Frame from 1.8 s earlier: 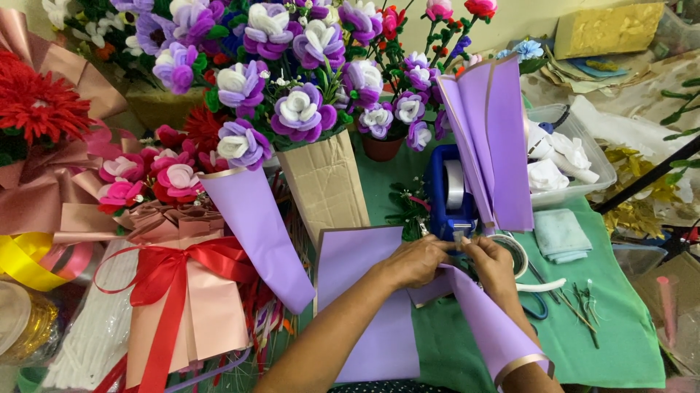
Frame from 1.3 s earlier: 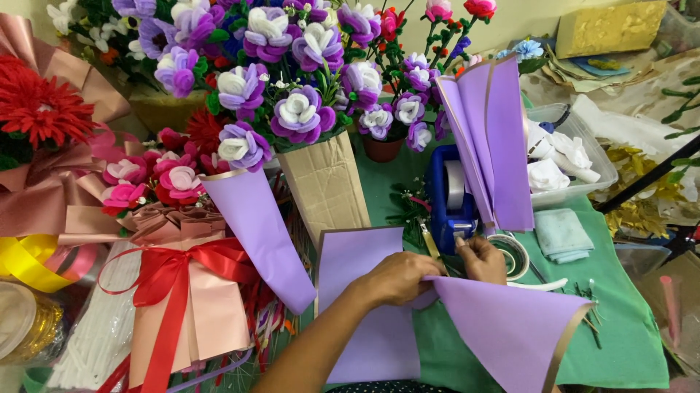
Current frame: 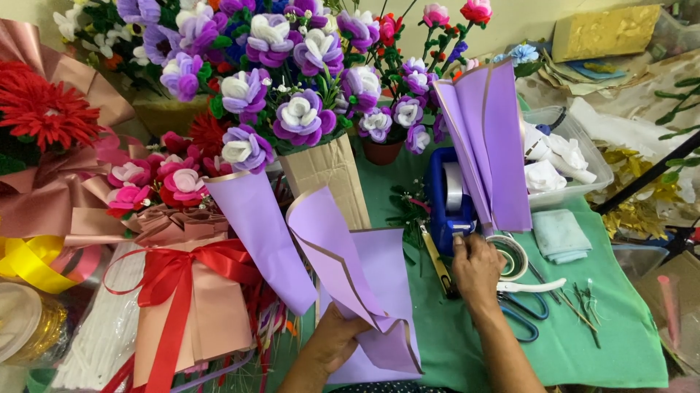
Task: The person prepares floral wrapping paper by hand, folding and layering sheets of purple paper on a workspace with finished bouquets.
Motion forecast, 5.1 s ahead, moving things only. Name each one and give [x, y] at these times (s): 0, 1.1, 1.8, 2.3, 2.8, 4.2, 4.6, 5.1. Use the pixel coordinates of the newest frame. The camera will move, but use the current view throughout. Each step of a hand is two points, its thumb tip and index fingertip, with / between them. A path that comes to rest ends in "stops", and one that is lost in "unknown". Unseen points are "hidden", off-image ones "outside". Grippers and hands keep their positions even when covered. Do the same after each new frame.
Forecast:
purple gold-edged wrapping sheet: [348, 278] [350, 282] [401, 320] [388, 322] [390, 324] [390, 328] stops
piece of clear tape: hidden hidden hidden [456, 267] [396, 301] [395, 306] [381, 304] [377, 302]
left hand: [380, 322]/[379, 299] [382, 324]/[382, 300] [346, 300]/[358, 283] [351, 302]/[355, 297] [351, 315]/[356, 304] [379, 338]/[366, 307] stops
right hand: [458, 240]/[461, 248] [461, 246]/[465, 249] [475, 257]/[463, 269] [469, 260]/[458, 271] [402, 296]/[400, 305] [392, 304]/[405, 314] [382, 305]/[396, 313] [380, 304]/[389, 309]

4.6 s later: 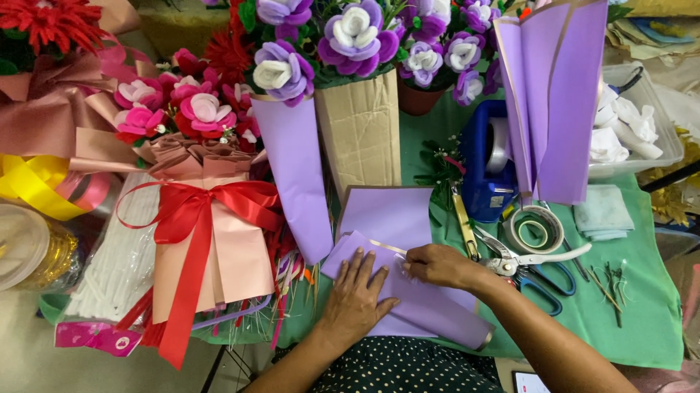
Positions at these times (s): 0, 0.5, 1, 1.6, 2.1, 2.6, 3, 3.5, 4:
purple gold-edged wrapping sheet: [410, 293] [409, 291] [408, 293] [407, 291] [397, 286] [402, 286] [414, 290] [391, 250] [258, 180]
left hand: [399, 301]/[386, 267] [398, 302]/[385, 267] [404, 303]/[386, 255] [404, 304]/[388, 255] [405, 302]/[386, 253] [404, 308]/[383, 254] [398, 324]/[408, 279] [334, 276]/[336, 250] [269, 213]/[268, 203]
right hand: [404, 267]/[417, 276] [401, 265]/[408, 270] [400, 260]/[408, 268] [406, 266]/[433, 272] [400, 291]/[390, 260] [422, 302]/[416, 274] [444, 272]/[440, 255] [543, 226]/[509, 221] [500, 243]/[477, 235]

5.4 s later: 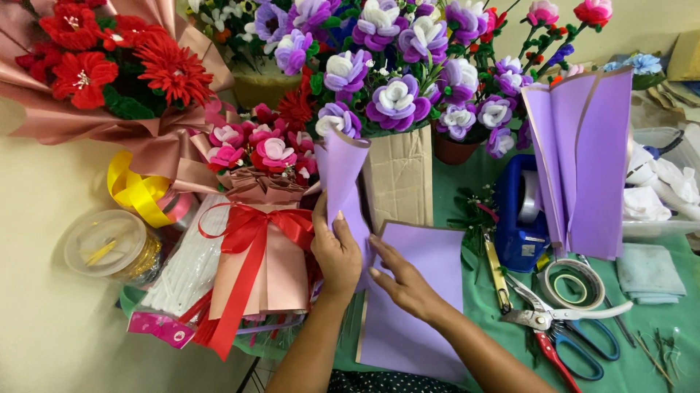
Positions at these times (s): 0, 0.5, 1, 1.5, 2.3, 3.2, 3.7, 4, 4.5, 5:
purple gold-edged wrapping sheet: [343, 196] [344, 191] [335, 199] [341, 204] [323, 209] [316, 218] [299, 278] stops
purple gold-edged wrapping sheet: [416, 311] [416, 311] [411, 302] [414, 302] [424, 308] [424, 302] [459, 298] [445, 257] [437, 284] [457, 259]
left hand: [335, 214]/[325, 194] [340, 209]/[333, 195] [357, 226]/[317, 203] [382, 276]/[369, 251] [343, 223]/[323, 198] [332, 239]/[323, 221] [416, 273]/[419, 271] [398, 244]/[399, 243] [403, 258]/[407, 249] [396, 260]/[400, 244]
right hand: [372, 273]/[369, 240] [372, 251]/[370, 229] [439, 239]/[438, 217] [448, 242]/[448, 245] [470, 254]/[470, 257] [475, 257]/[475, 263] [489, 236]/[486, 242] [529, 262]/[542, 228] [475, 299]/[464, 277] [505, 293]/[501, 280]

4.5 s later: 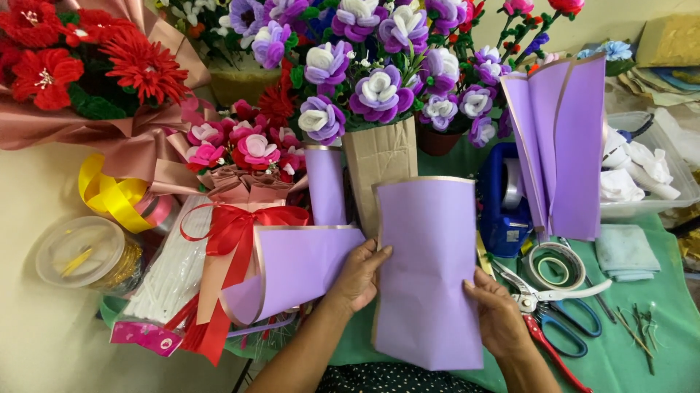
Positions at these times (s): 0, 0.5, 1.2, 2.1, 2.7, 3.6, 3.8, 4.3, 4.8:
purple gold-edged wrapping sheet: [295, 267] [295, 267] [295, 267] [301, 223] [305, 239] stops
purple gold-edged wrapping sheet: [427, 273] [446, 247] [424, 277] [419, 295] [418, 290] [407, 301] [406, 301] [402, 299] [396, 297]
left hand: [392, 249]/[395, 240] [385, 252]/[388, 235] [351, 255]/[382, 245] [354, 289]/[346, 257] [353, 323]/[355, 313] [349, 319]/[335, 327] [346, 321]/[332, 330] [351, 316]/[336, 306] [428, 354]/[433, 319]
right hand: [463, 285]/[452, 265] [492, 277]/[488, 265] [430, 340]/[387, 312] [444, 345]/[420, 320] [444, 329]/[422, 311] [464, 294]/[467, 294] [461, 288]/[466, 287] [459, 286]/[467, 290] [456, 286]/[465, 288]

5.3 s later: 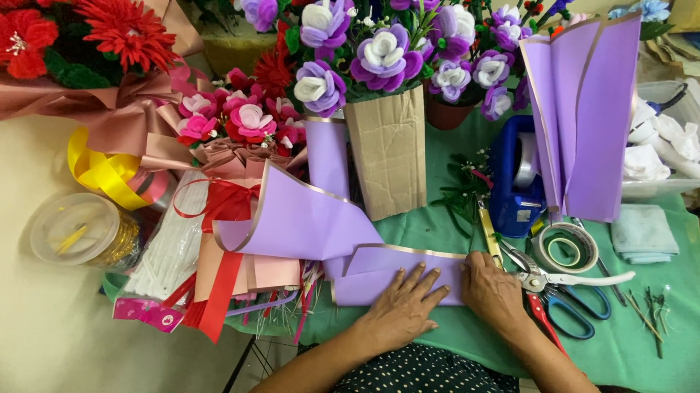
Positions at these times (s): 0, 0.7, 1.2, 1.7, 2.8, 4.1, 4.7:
purple gold-edged wrapping sheet: [304, 218] [304, 218] [304, 218] [304, 218] [293, 231] [315, 193] [314, 198]
purple gold-edged wrapping sheet: [400, 275] [402, 275] [409, 275] [406, 271] [445, 174] [452, 161] [463, 159]
left hand: [435, 328]/[447, 287] [420, 306]/[447, 288] [422, 303]/[445, 285] [428, 290]/[440, 286] [338, 279]/[323, 250] [329, 220]/[311, 196] [330, 221]/[306, 196]
right hand: [464, 265]/[473, 268] [469, 277]/[472, 250] [452, 307]/[451, 276] [467, 297]/[452, 276] [442, 228]/[439, 218] [444, 219]/[439, 211] [456, 219]/[452, 211]

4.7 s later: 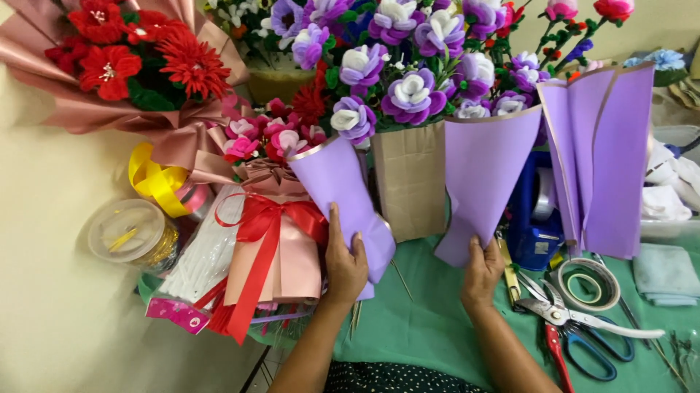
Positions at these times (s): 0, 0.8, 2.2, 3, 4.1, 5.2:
purple gold-edged wrapping sheet: [345, 207] [367, 222] [347, 195] [337, 196] [315, 239] [315, 239]
purple gold-edged wrapping sheet: [483, 183] [492, 189] [494, 191] [494, 189] [413, 303] [418, 320]
left hand: [355, 232]/[336, 207] [375, 262]/[371, 252] [356, 208]/[324, 191] [361, 231]/[317, 212] [354, 334]/[357, 324] [351, 329]/[342, 334]
right hand: [475, 240]/[472, 232] [483, 247]/[483, 234] [487, 246]/[489, 235] [489, 249]/[488, 237] [455, 337]/[458, 292] [485, 332]/[493, 339]

